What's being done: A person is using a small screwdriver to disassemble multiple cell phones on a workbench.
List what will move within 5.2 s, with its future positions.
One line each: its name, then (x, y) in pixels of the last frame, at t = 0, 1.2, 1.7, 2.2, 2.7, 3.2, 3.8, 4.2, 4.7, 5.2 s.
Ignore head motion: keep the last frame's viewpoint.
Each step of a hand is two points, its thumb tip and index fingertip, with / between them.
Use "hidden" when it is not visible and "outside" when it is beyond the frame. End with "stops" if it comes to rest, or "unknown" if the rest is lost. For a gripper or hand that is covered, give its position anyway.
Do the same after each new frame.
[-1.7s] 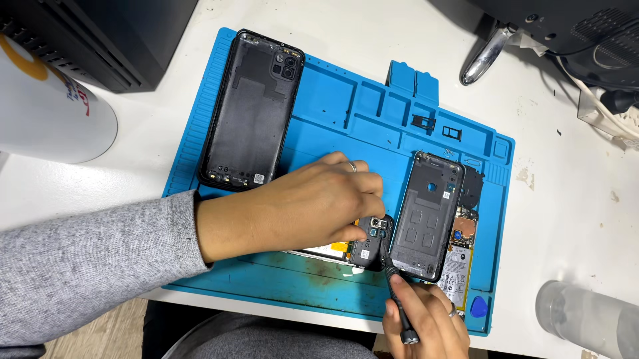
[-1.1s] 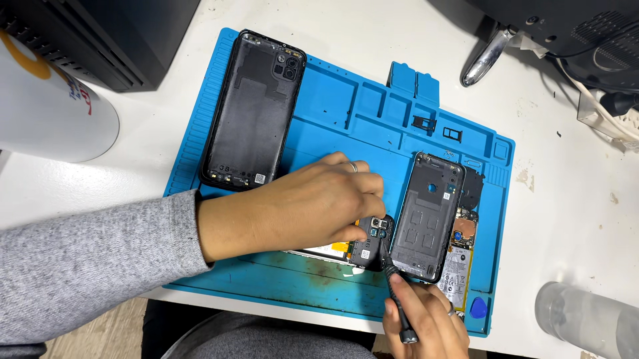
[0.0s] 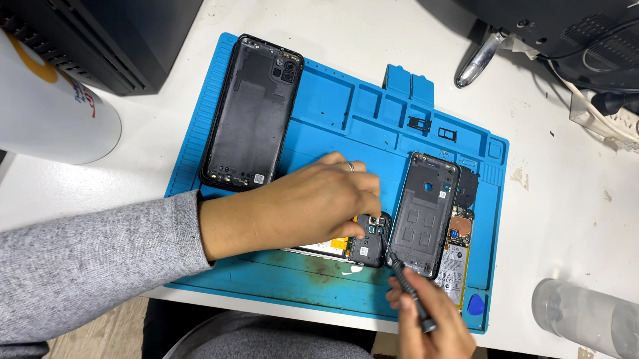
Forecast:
small dark precision screwdriver: (407, 286) (429, 283) (398, 287) (395, 292) (401, 296) (398, 292) (462, 253) (494, 252) (519, 283) (508, 298)
left hand: (357, 241)/(362, 225) (358, 240)/(364, 224) (359, 241)/(361, 227) (369, 227)/(361, 226) (371, 224)/(356, 228) (362, 218)/(354, 233) (376, 235)/(363, 239) (368, 212)/(370, 235) (374, 227)/(376, 240) (367, 254)/(366, 234)
right hand: (404, 294)/(408, 269) (435, 284)/(431, 264) (397, 293)/(400, 272) (391, 292)/(398, 274) (400, 298)/(402, 274) (398, 295)/(402, 275) (478, 256)/(459, 245) (512, 254)/(493, 243) (545, 289)/(519, 269) (522, 303)/(506, 284)

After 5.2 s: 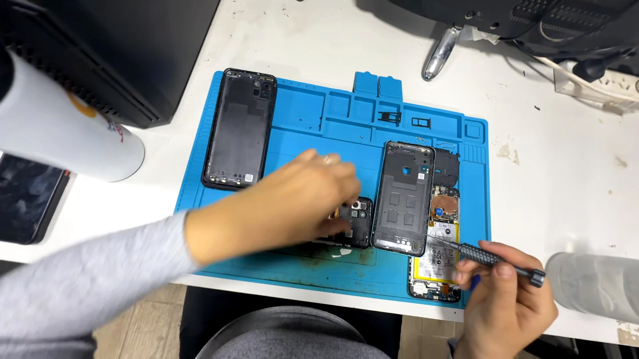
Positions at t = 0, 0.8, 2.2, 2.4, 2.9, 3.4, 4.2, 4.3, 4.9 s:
small dark precision screwdriver: (491, 260) (486, 262) (490, 268) (486, 268) (488, 273) (493, 278) (468, 269) (469, 273) (471, 274)
left hand: (345, 230)/(340, 211) (309, 209)/(315, 206) (304, 250)/(315, 240) (310, 245)/(316, 241) (342, 201)/(333, 210) (369, 197)/(357, 208) (334, 209)/(335, 207) (338, 214)/(337, 213) (345, 245)/(336, 250)
right hand: (503, 261)/(490, 249) (499, 265)/(490, 253) (505, 272)/(497, 264) (498, 270)/(489, 260) (500, 276)/(492, 264) (508, 279)/(499, 266) (461, 270)/(480, 261) (461, 280)/(481, 270) (468, 277)/(487, 274)

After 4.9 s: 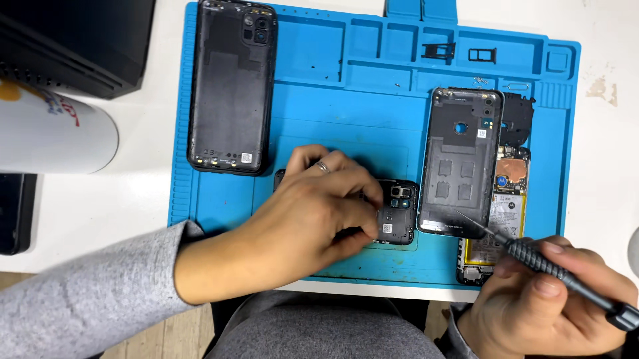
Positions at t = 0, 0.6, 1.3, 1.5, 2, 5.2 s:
small dark precision screwdriver: (549, 269) (553, 275) (554, 277) (554, 282) (540, 283) (549, 268)
left hand: (376, 233)/(367, 242) (387, 232)/(374, 237) (383, 215)/(372, 233) (378, 218)/(366, 236) (378, 228)/(376, 231) (330, 70)/(329, 77)
right hand: (554, 281)/(567, 263) (556, 283)/(558, 263) (552, 284)/(553, 261) (548, 288)/(554, 268) (538, 298)/(540, 269) (556, 274)/(569, 257)

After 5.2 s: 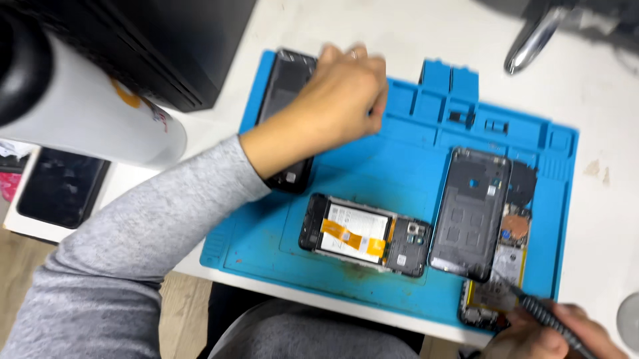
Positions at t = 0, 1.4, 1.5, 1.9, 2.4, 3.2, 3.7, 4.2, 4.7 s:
small dark precision screwdriver: (547, 317) (552, 356) (552, 356) (552, 355) (464, 340) (452, 329) (452, 327) stops
left hand: (371, 111)/(370, 117) (409, 260)/(406, 269) (410, 259)/(406, 270) (411, 261)/(406, 271) (403, 262)/(405, 264) (394, 262)/(395, 260) (392, 262)/(393, 260) stops
right hand: (553, 323)/(566, 309) outside/(556, 342) outside/(554, 341) outside/(555, 341) (441, 339)/(459, 316) (438, 327)/(447, 306) (442, 327)/(453, 309) (446, 323)/(456, 305) (445, 321)/(456, 303)

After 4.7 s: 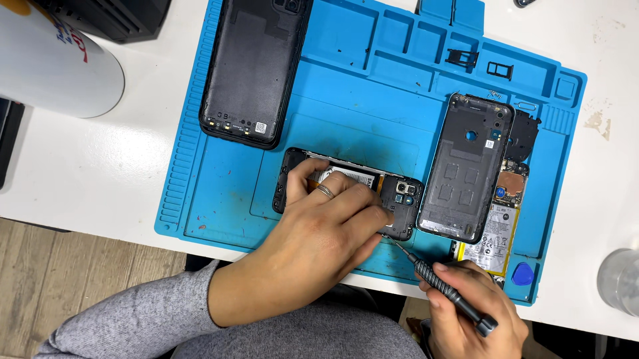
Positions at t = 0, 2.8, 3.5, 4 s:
small dark precision screwdriver: (446, 289) (508, 263) (506, 294) (497, 299)
left hand: (380, 225)/(380, 227) (386, 35)/(388, 35) (397, 200)/(404, 204) (401, 198)/(405, 199)
right hand: (435, 286)/(447, 269) (504, 269)/(517, 252) (500, 288)/(510, 275) (481, 291)/(491, 271)

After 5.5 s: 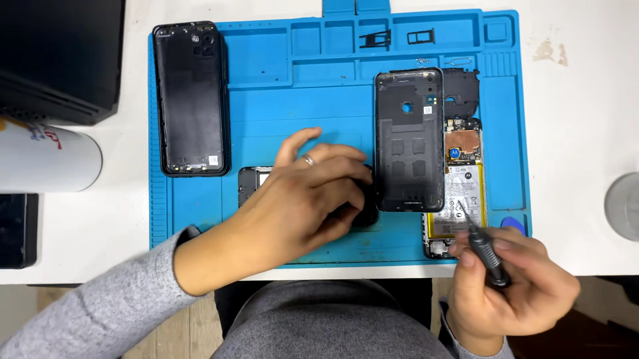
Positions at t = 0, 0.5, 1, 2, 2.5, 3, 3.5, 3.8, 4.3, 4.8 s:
small dark precision screwdriver: (484, 251) (480, 249) (478, 248) (476, 256) (475, 256) (475, 256) (470, 255) (471, 255) (467, 253) (477, 261)
left hand: (353, 208)/(354, 209) (352, 202)/(351, 199) (363, 191)/(357, 199) (380, 207)/(374, 214) (387, 217)/(379, 220) (381, 210)/(377, 219) (380, 217)/(377, 222) (382, 208)/(377, 219) (381, 218)/(377, 224) (337, 201)/(353, 180)
right hand: (470, 246)/(503, 248) (465, 243)/(498, 247) (465, 244)/(492, 247) (460, 247)/(492, 251) (458, 248)/(489, 249) (457, 248)/(488, 249) (456, 249)/(484, 250) (455, 248)/(485, 250) (453, 250)/(484, 250) (465, 261)/(495, 250)

